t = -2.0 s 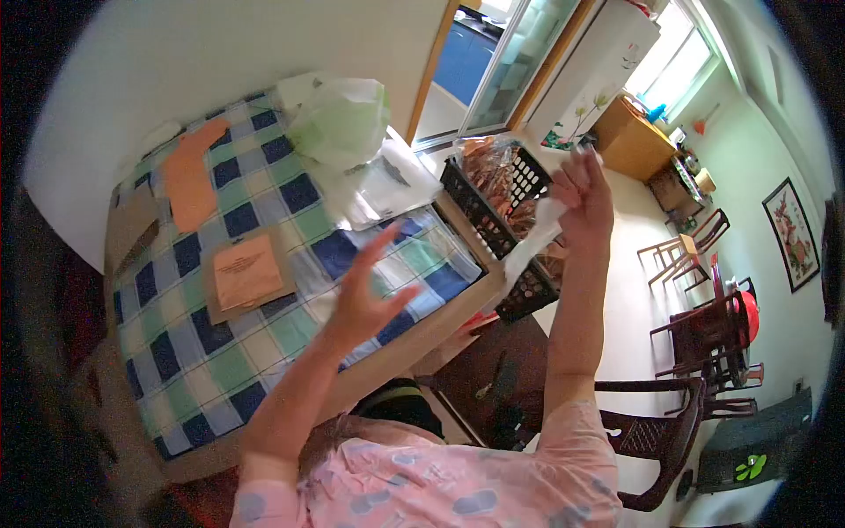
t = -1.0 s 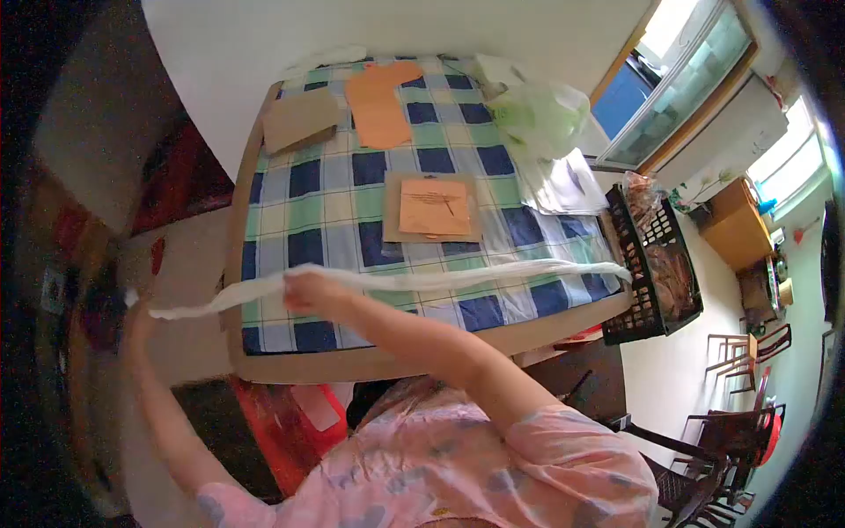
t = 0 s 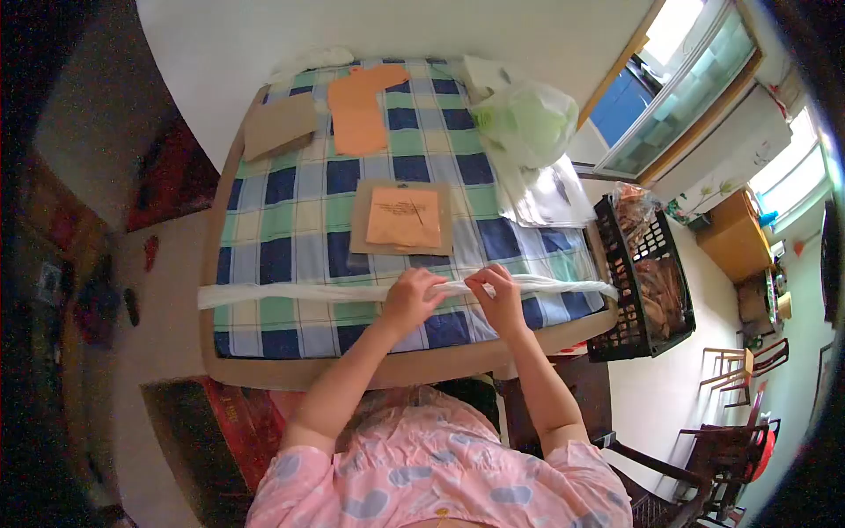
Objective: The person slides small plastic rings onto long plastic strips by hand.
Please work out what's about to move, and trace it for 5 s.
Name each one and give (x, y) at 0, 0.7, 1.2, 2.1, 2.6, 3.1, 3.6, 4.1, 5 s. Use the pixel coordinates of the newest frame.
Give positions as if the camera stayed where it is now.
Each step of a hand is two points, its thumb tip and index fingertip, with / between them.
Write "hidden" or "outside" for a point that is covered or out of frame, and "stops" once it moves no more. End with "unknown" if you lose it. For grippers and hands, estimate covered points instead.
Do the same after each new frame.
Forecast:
single thin white plastic strip: hidden hidden (403, 341) (378, 326) (373, 316) (381, 323) (396, 335) (401, 345) (419, 348)
left hand: (442, 293)/(441, 285) (350, 339)/(351, 326) (404, 344)/(403, 330) (386, 375)/(389, 359) (382, 343)/(385, 316) (384, 338)/(390, 319) (396, 343)/(396, 342) (394, 341)/(396, 348) (408, 348)/(413, 350)
right hand: (472, 283)/(472, 281) (427, 304)/(422, 305) (426, 355)/(419, 340) (415, 357)/(409, 343) (411, 367)/(404, 349) (404, 342)/(398, 337) (406, 344)/(402, 331) (410, 362)/(406, 346) (437, 356)/(432, 344)

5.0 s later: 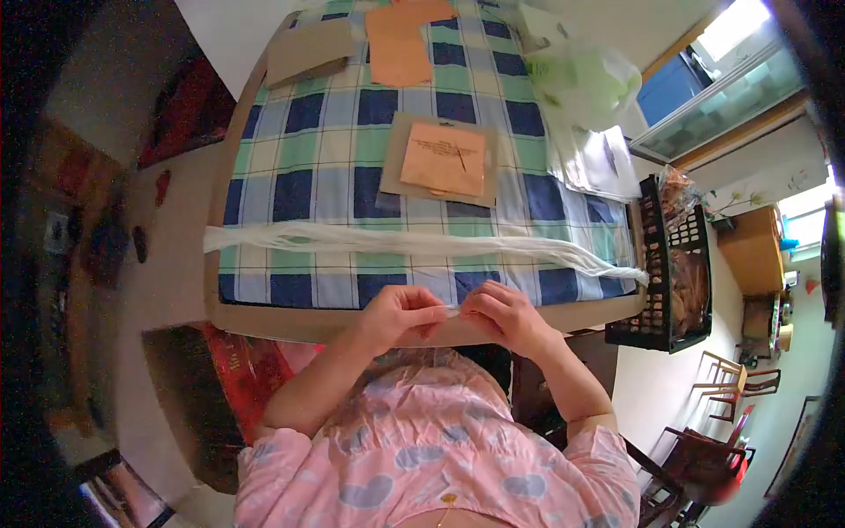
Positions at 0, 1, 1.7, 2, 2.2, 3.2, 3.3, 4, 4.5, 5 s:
single thin white plastic strip: (452, 312) (449, 286) (490, 241) (489, 235) (475, 234) hidden hidden hidden hidden hidden
left hand: (439, 310)/(444, 312) (444, 294)/(443, 288) (423, 195)/(439, 176) (438, 208)/(444, 196) (441, 207)/(441, 201) (435, 196)/(439, 189) stops
right hand: (472, 323)/(468, 309) (461, 286)/(460, 284) (498, 239)/(501, 240) (493, 241)/(492, 233) (481, 242)/(477, 230) (470, 235)/(453, 201) (465, 233)/(451, 199) (458, 229)/(450, 202) (458, 235)/(457, 219) (438, 225)/(444, 194)

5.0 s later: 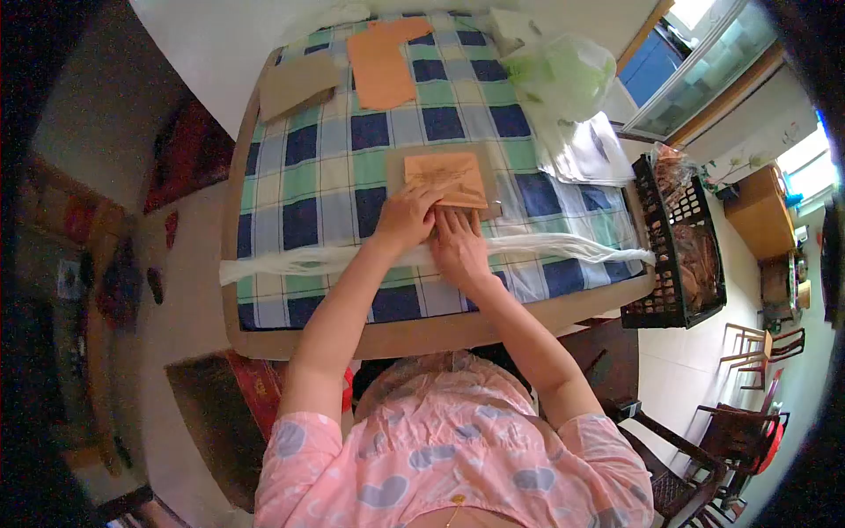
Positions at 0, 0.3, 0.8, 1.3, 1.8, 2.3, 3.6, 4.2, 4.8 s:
left hand: (432, 210)/(437, 195) (435, 210)/(441, 198) (441, 214)/(441, 204) (441, 207)/(444, 194) (442, 214)/(446, 199) (445, 221)/(444, 203) (445, 222)/(443, 205) (412, 226)/(405, 207) (414, 230)/(407, 204)
right hand: (439, 234)/(440, 205) (463, 249)/(458, 222) (618, 234)/(620, 225) (499, 245)/(497, 241) (473, 233)/(476, 231) (492, 215)/(501, 213) (496, 208)/(505, 201) (483, 211)/(484, 205) (438, 246)/(429, 222)

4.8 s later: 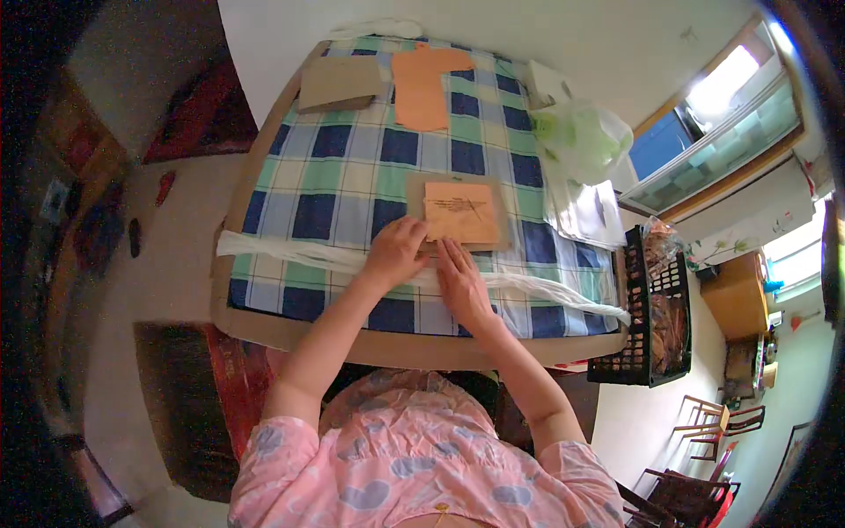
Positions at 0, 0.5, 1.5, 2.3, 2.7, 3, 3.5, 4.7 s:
left hand: (425, 250)/(426, 224) (422, 231)/(421, 217) (445, 219)/(433, 201) (445, 207)/(444, 201) (447, 222)/(452, 221) (418, 202)/(420, 206) (429, 236)/(427, 206) (433, 202)/(437, 192)
right hand: (445, 270)/(442, 245) (441, 257)/(443, 234) (435, 246)/(440, 218) (433, 245)/(441, 218) (435, 246)/(437, 221) (443, 239)/(440, 212) stops

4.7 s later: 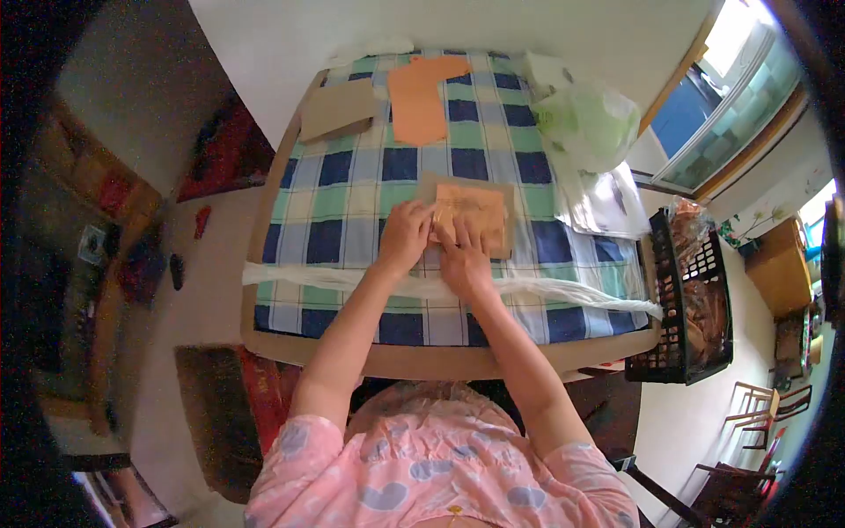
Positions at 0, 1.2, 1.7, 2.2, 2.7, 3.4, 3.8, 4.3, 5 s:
left hand: (429, 216)/(433, 206) (430, 231)/(431, 208) (429, 238)/(433, 224) (427, 244)/(434, 227) (430, 242)/(433, 228) (432, 244)/(434, 237) (488, 274)/(489, 265) (509, 263)/(506, 258) (500, 264)/(496, 260)
right hand: (447, 252)/(439, 224) (439, 201)/(447, 194) (438, 200)/(448, 191) (436, 207)/(445, 193) (438, 183)/(448, 181) (530, 258)/(531, 253) (517, 253)/(523, 256) stops

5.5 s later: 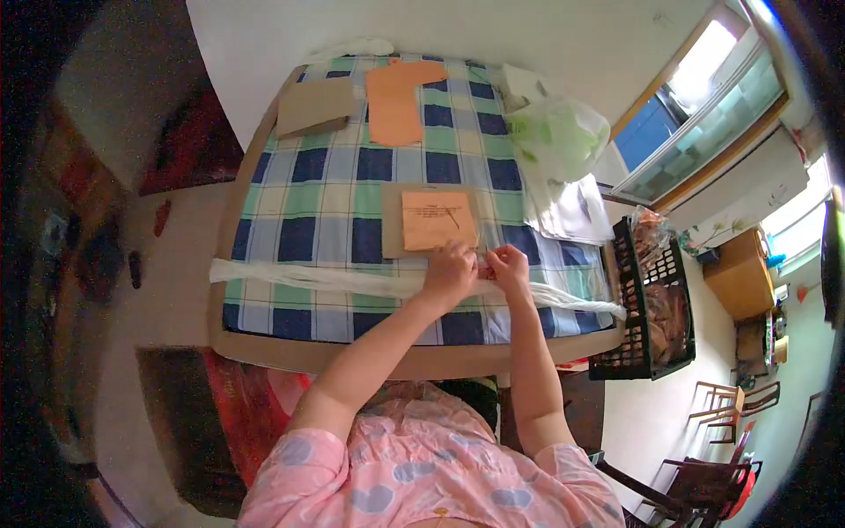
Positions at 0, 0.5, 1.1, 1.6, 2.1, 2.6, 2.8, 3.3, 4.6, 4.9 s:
left hand: (476, 271)/(470, 265) (470, 268)/(468, 264) (473, 266)/(469, 263) (226, 216)/(218, 213) (399, 247)/(411, 238) (409, 257)/(410, 237) (404, 248)/(404, 235) (404, 244)/(402, 237) (390, 241)/(391, 228) (372, 234)/(375, 222)
right hand: (487, 251)/(489, 255) (486, 252)/(489, 255) (485, 251)/(488, 255) (486, 250)/(487, 251) (488, 273)/(482, 257) (482, 251)/(483, 248) (481, 248)/(483, 246) (473, 244)/(478, 243) (489, 234)/(489, 225) (487, 231)/(487, 227)

